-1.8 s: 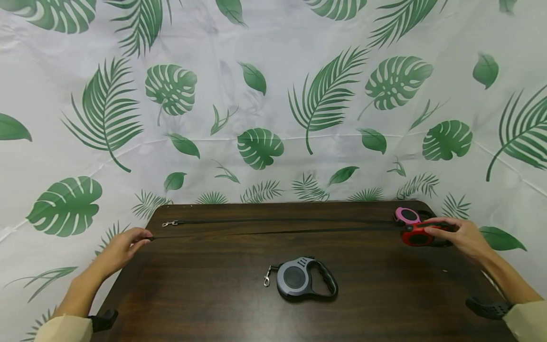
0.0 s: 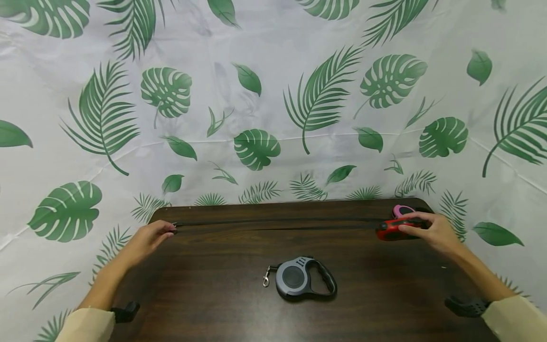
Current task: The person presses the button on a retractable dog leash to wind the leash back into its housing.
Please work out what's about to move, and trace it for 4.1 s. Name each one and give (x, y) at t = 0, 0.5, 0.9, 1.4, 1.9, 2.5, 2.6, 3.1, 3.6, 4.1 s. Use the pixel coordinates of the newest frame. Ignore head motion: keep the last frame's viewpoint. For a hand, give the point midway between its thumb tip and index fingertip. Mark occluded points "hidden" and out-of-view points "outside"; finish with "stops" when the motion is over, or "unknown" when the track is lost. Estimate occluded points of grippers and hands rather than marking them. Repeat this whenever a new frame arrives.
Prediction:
red retractable dog leash: (398, 229) (391, 230) (385, 230) (381, 231) (374, 233) (366, 233) (365, 234) (357, 233) (351, 234) (344, 234)
left hand: (176, 233) (181, 234) (185, 234) (190, 233) (198, 230) (206, 230) (207, 230) (212, 230) (220, 230) (227, 232)
right hand: (403, 222) (395, 222) (389, 223) (385, 224) (378, 225) (368, 226) (367, 226) (360, 227) (354, 227) (346, 228)

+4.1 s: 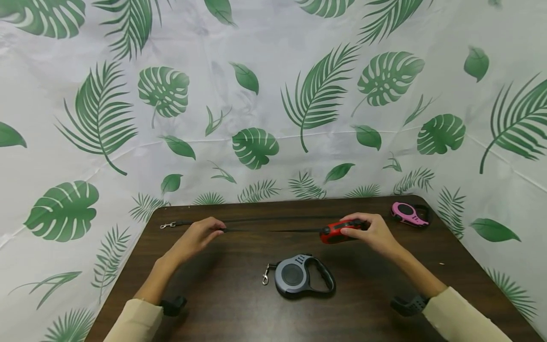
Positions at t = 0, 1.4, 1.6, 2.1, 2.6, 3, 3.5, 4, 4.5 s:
red retractable dog leash: (342, 232) (324, 233) (320, 234) (315, 234) (308, 234) (301, 233) (297, 233) (294, 234) (293, 237)
left hand: (225, 231) (245, 232) (247, 233) (252, 234) (257, 233) (261, 233) (268, 232) (273, 235) (274, 238)
right hand: (344, 226) (327, 228) (324, 228) (319, 228) (311, 227) (305, 227) (300, 226) (298, 228) (296, 231)

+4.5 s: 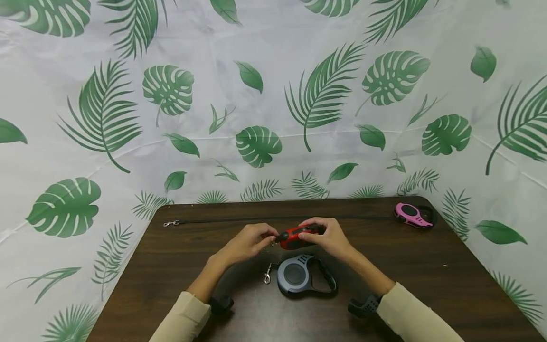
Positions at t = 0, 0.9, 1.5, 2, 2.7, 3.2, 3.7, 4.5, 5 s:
red retractable dog leash: (298, 237) (291, 237) (271, 244) (248, 252) (234, 270) (231, 274) stops
left hand: (279, 238) (281, 239) (263, 242) (242, 244) (228, 258) (227, 263) (226, 264) (213, 243) (204, 233)
right hand: (302, 231) (294, 232) (274, 235) (260, 242) (249, 257) (247, 261) (248, 261) (278, 241) (315, 233)

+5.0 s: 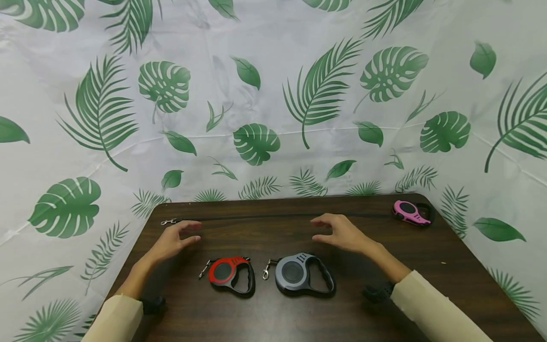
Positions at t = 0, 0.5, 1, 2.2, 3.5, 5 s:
left hand: (203, 231) (193, 225) (188, 221) (185, 221) (182, 227) (176, 225)
right hand: (314, 230) (345, 226) (376, 221) (416, 219) (412, 220) (420, 213)

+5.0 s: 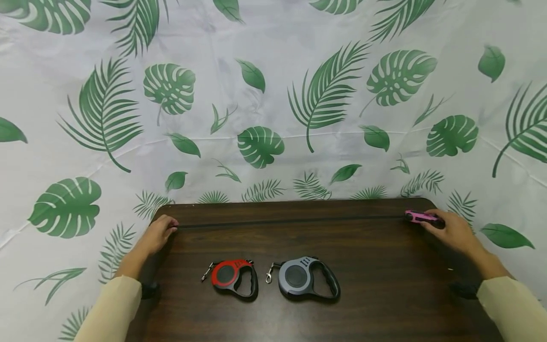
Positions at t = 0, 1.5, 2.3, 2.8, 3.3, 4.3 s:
pink retractable dog leash: (425, 219) (437, 228) (437, 227) (439, 227) (436, 226) (425, 227)
left hand: (179, 226) (170, 225) (168, 228) (169, 228) (173, 226) (181, 226)

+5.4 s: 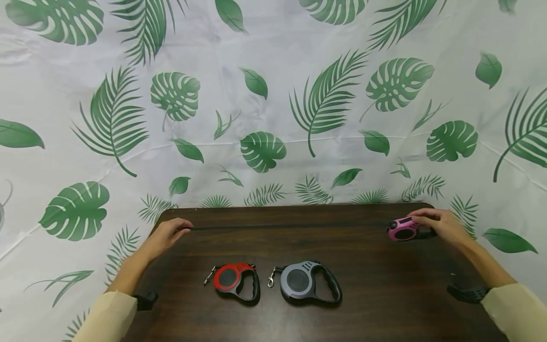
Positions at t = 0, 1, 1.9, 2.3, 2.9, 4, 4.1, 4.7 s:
pink retractable dog leash: (409, 228) (395, 229) (384, 229) (378, 229) (370, 229) (358, 229) (358, 229) (350, 230)
left hand: (193, 229) (201, 230) (209, 230) (212, 230) (219, 231) (232, 231) (233, 231) (238, 231)
right hand: (414, 216) (398, 216) (387, 217) (382, 216) (373, 217) (363, 217) (362, 217) (355, 219)

